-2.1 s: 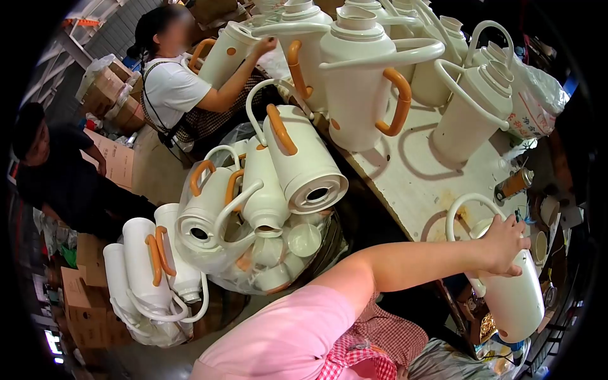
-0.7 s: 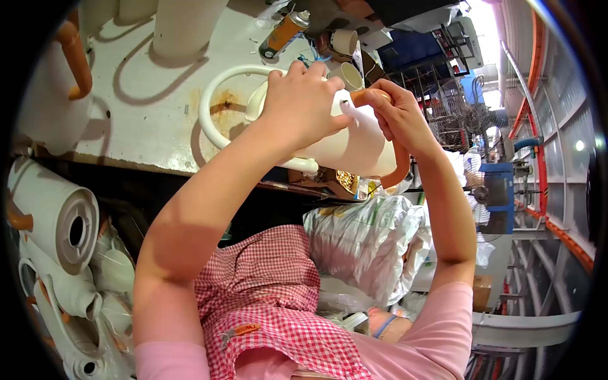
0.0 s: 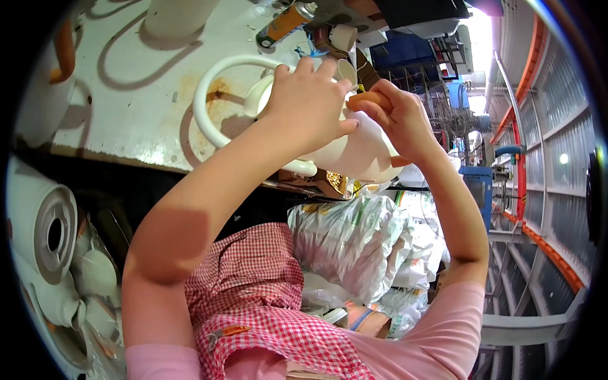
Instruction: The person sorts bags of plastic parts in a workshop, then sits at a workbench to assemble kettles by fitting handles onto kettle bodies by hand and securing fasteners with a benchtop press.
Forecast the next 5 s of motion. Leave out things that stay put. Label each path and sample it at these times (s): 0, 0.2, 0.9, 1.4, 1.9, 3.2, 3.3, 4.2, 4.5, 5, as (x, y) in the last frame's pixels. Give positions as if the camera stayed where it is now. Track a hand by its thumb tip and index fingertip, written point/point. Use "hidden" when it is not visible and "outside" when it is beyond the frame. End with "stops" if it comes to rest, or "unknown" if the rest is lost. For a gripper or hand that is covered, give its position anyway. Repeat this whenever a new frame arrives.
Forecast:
white kettle body: (340, 138) (344, 134) (349, 135) (371, 149) (374, 147) (247, 286) (232, 302) (243, 254) (208, 288) (207, 297)
orange plastic handle: (382, 112) (384, 106) (373, 104) (405, 132) (413, 88) (263, 234) (243, 253) (229, 245) (228, 255) (229, 263)
left hand: (344, 120)/(342, 86) (344, 120)/(342, 87) (346, 118)/(350, 90) (395, 132)/(394, 115) (409, 90)/(392, 76) unknown
right hand: (359, 104)/(372, 102) (360, 106)/(377, 101) (356, 107)/(373, 105) (404, 156)/(395, 150) (409, 182)/(403, 178) unknown

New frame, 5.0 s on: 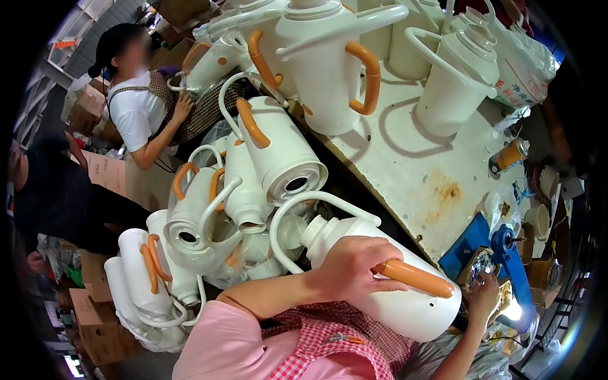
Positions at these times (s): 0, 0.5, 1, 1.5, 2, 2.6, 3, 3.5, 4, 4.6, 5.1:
white kettle body: (385, 283) (416, 285) (418, 286) (412, 285) (474, 237) (508, 229) (494, 230) (491, 235) (493, 245) stops
orange plastic handle: (411, 275) (409, 277) (413, 280) (409, 271) (466, 175) (521, 179) (520, 174) (524, 188) (532, 208) (528, 212) (526, 213)
small silver washer: hidden (483, 267) (527, 227) (519, 226) hidden hidden hidden hidden hidden hidden hidden
left hand: (403, 287)/(400, 259) (393, 287)/(389, 259) (401, 290)/(396, 262) (396, 280)/(390, 252) (443, 184)/(434, 158) (512, 182)/(507, 160) (513, 175)/(501, 160) (526, 195)/(510, 177) (535, 223)/(524, 212) (525, 231)/(520, 211) (526, 227)/(521, 209)
right hand: (480, 281)/(483, 275) (484, 272)/(484, 269) (528, 236)/(532, 232) (520, 237)/(522, 236) (499, 258)/(496, 238) (523, 257)/(522, 241) (522, 254)/(519, 240) (522, 252)/(517, 241) (519, 246)/(514, 234) stops

